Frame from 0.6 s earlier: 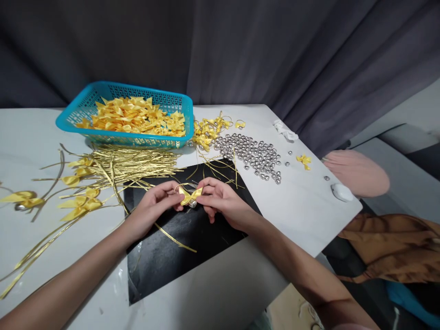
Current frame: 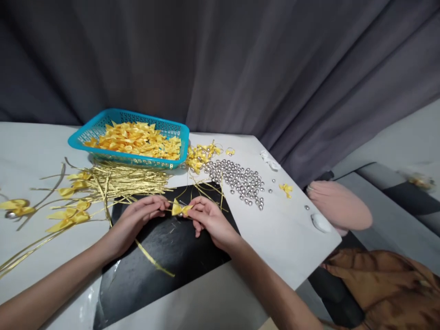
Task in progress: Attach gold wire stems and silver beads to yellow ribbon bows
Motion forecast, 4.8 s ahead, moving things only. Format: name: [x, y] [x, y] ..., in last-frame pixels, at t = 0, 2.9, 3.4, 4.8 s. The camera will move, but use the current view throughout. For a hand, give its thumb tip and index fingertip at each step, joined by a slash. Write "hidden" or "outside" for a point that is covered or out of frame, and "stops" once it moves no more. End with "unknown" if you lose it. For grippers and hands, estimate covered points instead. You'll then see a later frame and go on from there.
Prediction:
thin gold wire: hidden hidden [228, 201] [208, 200]
right hand: [185, 211]/[191, 208] [225, 200]/[223, 204] [229, 206]/[226, 210] [228, 201]/[223, 204]

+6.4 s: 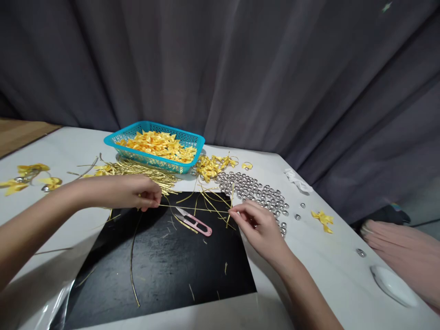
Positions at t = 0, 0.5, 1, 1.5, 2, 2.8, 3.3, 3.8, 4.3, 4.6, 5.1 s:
thin gold wire: [195, 209] [196, 219] [218, 223] [216, 223] [210, 225] [210, 224] [209, 223] [208, 224] [207, 226] [207, 225] [210, 225]
right hand: [233, 211]/[230, 217] [228, 219]/[223, 225] [225, 222]/[221, 226] [222, 226]/[217, 230] [220, 228]/[213, 229] [213, 224]/[214, 224] [212, 224]/[212, 223] [215, 222]/[216, 229] [213, 225]/[214, 232] [213, 225]/[215, 232] [215, 221]/[215, 228]

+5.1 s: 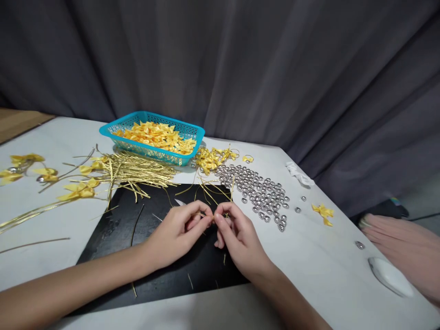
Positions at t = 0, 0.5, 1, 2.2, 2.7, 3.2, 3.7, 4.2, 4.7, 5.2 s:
left hand: [211, 218]/[210, 224] [213, 214]/[208, 222] [213, 213]/[208, 224] [217, 220]/[218, 234] [216, 215]/[214, 230] [216, 215]/[212, 231] [214, 213]/[217, 223] [214, 217]/[215, 230] [212, 214]/[220, 216] [212, 217]/[218, 218]
right hand: [214, 213]/[215, 219] [217, 222]/[214, 224] [217, 220]/[210, 221] [217, 208]/[218, 215] [217, 209]/[216, 215] [216, 217]/[212, 216] [219, 217]/[214, 223] [221, 217]/[215, 220] [223, 219]/[215, 219] [222, 221]/[215, 222]

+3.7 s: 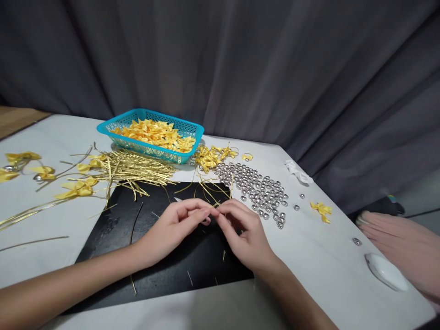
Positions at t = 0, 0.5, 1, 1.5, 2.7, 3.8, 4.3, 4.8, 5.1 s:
left hand: [213, 211]/[217, 221] [214, 215]/[214, 228] [211, 212]/[220, 214] [211, 215]/[217, 215] [214, 210]/[206, 221] [210, 216]/[212, 219] [208, 213]/[208, 219] [208, 211]/[207, 219] [207, 209]/[206, 213]
right hand: [218, 214]/[213, 221] [221, 215]/[215, 218] [222, 216]/[215, 217] [221, 218]/[214, 219] [208, 214]/[211, 218] [209, 216]/[214, 218] [210, 215]/[213, 218] [214, 216]/[212, 220] [213, 216]/[212, 221]

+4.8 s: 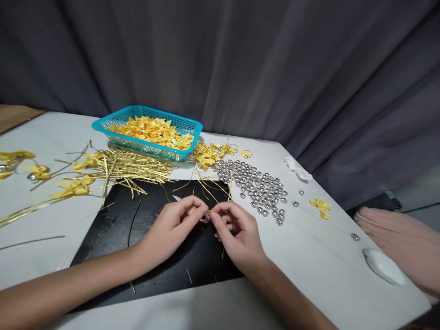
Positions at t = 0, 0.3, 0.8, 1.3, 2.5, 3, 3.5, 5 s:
left hand: [206, 209]/[205, 217] [206, 207]/[204, 211] [206, 211]/[206, 216] [210, 209]/[208, 218] [212, 204]/[210, 207] [210, 206]/[208, 217] [209, 206]/[206, 215] [209, 211]/[210, 212]
right hand: [212, 214]/[211, 218] [212, 214]/[211, 218] [212, 214]/[210, 218] [212, 212]/[211, 217] [218, 210]/[213, 214] [221, 206]/[217, 210] [223, 205]/[219, 210] [218, 211]/[214, 217]

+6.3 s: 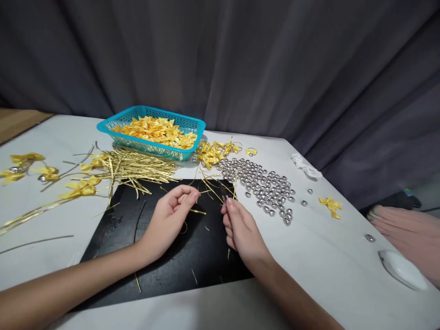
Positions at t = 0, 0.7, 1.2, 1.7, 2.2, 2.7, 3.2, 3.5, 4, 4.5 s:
thin gold wire: [201, 192] [204, 196] stops
pink thread snips: [226, 203] [210, 216] [210, 218] [212, 219] stops
left hand: [202, 190]/[198, 199] [206, 192]/[201, 202] [208, 198]/[204, 208] [207, 198]/[203, 207] [208, 198]/[205, 207] [208, 198]/[204, 208] [209, 198]/[204, 208] [208, 198]/[203, 208] [209, 197]/[204, 208] [205, 196]/[201, 207]
right hand: [224, 197]/[221, 215] [205, 214]/[209, 240] [205, 212]/[210, 239] [207, 211]/[211, 236] [208, 211]/[212, 236] [208, 211]/[214, 236] [208, 211]/[215, 235] [208, 211]/[214, 234] [207, 212]/[214, 235] [211, 209]/[216, 233]

